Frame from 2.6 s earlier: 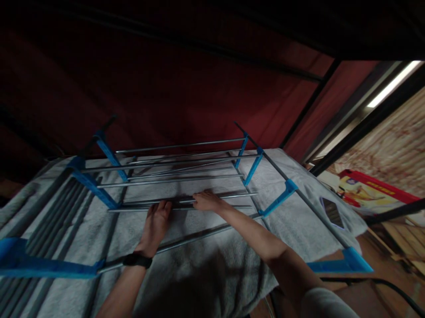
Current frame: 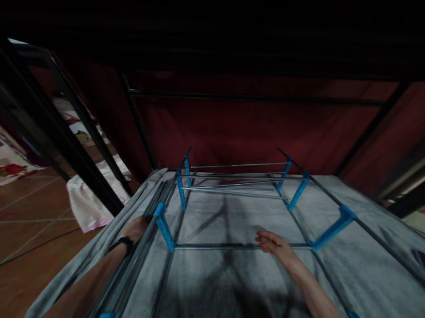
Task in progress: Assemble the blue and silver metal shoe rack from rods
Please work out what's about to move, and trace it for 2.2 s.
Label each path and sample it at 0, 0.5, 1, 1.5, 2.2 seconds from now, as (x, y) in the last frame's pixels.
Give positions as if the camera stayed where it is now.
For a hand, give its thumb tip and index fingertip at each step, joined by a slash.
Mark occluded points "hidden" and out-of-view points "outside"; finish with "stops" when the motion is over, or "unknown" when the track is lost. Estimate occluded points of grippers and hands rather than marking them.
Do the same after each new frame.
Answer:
silver metal rod: hidden hidden hidden (232, 183) (227, 176)
right hand: (260, 239)/(257, 235) (260, 203)/(263, 202) (273, 203)/(275, 201) (297, 200)/(299, 194) (300, 186)/(300, 180)

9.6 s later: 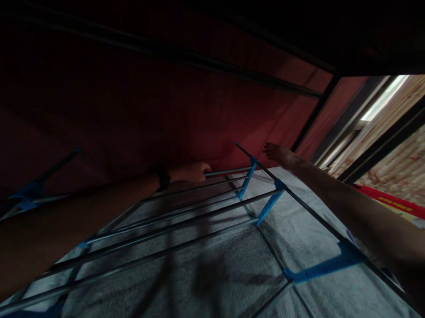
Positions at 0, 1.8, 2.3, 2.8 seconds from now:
silver metal rod: (179, 179) (162, 182) stops
left hand: (201, 181)/(211, 180) (236, 172)/(240, 176) unknown
right hand: (267, 144)/(262, 148) (244, 165)/(245, 166) stops

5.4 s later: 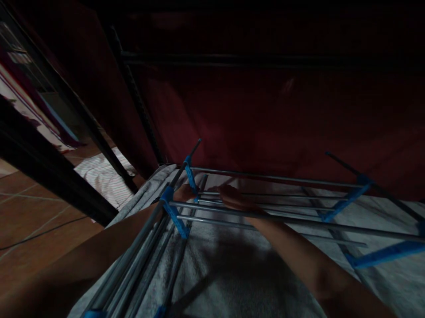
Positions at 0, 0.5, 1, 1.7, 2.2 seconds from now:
right hand: (220, 196)/(217, 194) (222, 193)/(217, 190) (222, 188)/(217, 183) unknown

